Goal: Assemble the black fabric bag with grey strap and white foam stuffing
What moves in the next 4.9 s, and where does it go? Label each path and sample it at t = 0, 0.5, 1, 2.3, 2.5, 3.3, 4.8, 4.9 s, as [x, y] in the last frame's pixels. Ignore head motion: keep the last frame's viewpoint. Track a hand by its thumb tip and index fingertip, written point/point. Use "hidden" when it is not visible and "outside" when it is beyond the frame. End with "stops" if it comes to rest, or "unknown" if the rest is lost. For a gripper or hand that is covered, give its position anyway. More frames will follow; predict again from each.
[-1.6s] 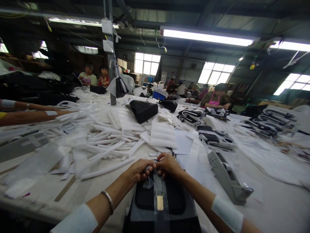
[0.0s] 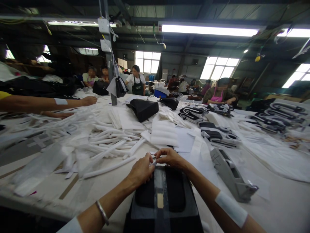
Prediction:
left hand: [154, 166]/[153, 162] [156, 164]/[155, 168] stops
right hand: [156, 162]/[157, 159] [167, 154]/[167, 150] [158, 164]/[156, 161] [161, 160]/[157, 154] [162, 162]/[159, 155] [163, 152]/[161, 152] [157, 160]/[153, 161] [157, 159]/[153, 158]

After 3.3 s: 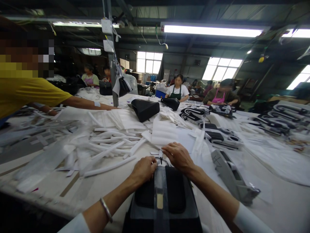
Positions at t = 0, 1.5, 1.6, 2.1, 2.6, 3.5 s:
black fabric bag: [162, 205] [162, 207] [162, 207] [162, 209] [165, 219] [165, 224]
translucent grey strap: [160, 192] [160, 193] [159, 192] [158, 192] [163, 207] [163, 217]
left hand: [157, 165]/[157, 168] [156, 164]/[157, 168] [156, 165]/[156, 170] [159, 182]/[156, 189] [167, 209]/[168, 214] outside
right hand: [163, 152]/[161, 152] [157, 160]/[153, 162] [158, 160]/[153, 158] [160, 162]/[155, 162] [160, 189]/[153, 180] [205, 227]/[203, 208]

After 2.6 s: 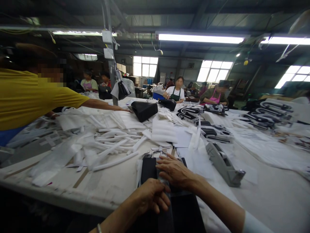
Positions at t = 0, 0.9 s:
translucent grey strap: [165, 188] [165, 197]
left hand: [168, 187]/[169, 193] [134, 215]/[134, 214]
right hand: [162, 174]/[155, 168] [199, 200]/[198, 189]

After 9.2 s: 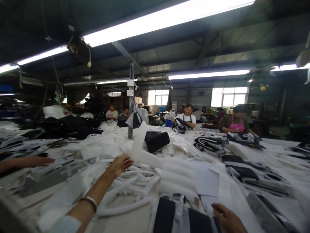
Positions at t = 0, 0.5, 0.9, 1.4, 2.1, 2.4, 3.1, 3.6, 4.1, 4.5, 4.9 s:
black fabric bag: [183, 219] [183, 219] [183, 219] outside outside outside outside outside outside outside outside
white foam strip: [140, 149] [181, 180] [229, 208] outside outside outside outside outside outside outside outside
left hand: [132, 156]/[130, 154] [164, 199]/[164, 186] [193, 190]/[190, 186] [201, 187]/[201, 173] outside outside [206, 212]/[205, 217] [218, 227]/outside [216, 222]/outside [218, 227]/outside [223, 232]/outside

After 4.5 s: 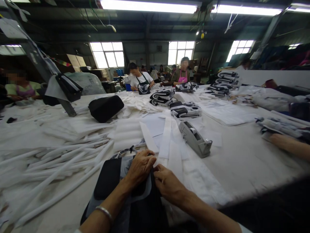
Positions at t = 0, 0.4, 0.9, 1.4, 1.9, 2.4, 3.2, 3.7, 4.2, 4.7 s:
black fabric bag: [125, 197] [125, 198] [125, 203] [124, 200] [124, 195] [123, 198] [125, 205] [123, 203] [124, 205] [127, 207]
white foam strip: [175, 167] [175, 178] [169, 162] [180, 200] [163, 195] [167, 210] [167, 211] [159, 202] [158, 195] [159, 191]
left hand: [154, 157]/[155, 165] [157, 158]/[157, 167] [156, 157]/[156, 167] [154, 156]/[153, 167] [151, 156]/[148, 167] [159, 166]/[161, 169] [168, 176]/[158, 179] [165, 172]/[156, 178] [165, 172]/[157, 179] [161, 165]/[156, 174]
right hand: [155, 178]/[153, 186] [183, 170]/[168, 168] [175, 163]/[174, 161] [170, 167]/[174, 172] [162, 173]/[167, 176] [155, 174]/[154, 173] [171, 216]/[174, 214] [173, 224]/[165, 231] [166, 216]/[161, 224] [167, 220]/[159, 220]

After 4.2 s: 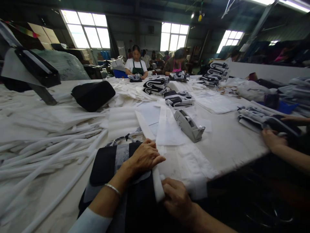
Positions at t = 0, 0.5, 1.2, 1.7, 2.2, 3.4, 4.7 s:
black fabric bag: [124, 189] [125, 191] [123, 192] [118, 193] [122, 181] stops
white foam strip: [156, 177] [156, 174] [153, 172] [153, 169] [156, 158] stops
left hand: [164, 157]/[156, 163] [160, 151]/[155, 159] [158, 148]/[154, 157] [150, 143]/[153, 142] unknown
right hand: [165, 193]/[162, 200] [167, 196]/[160, 197] [160, 194]/[158, 193] [160, 191]/[156, 194] [166, 168]/[163, 159] [166, 144]/[161, 136] [165, 147]/[162, 141]

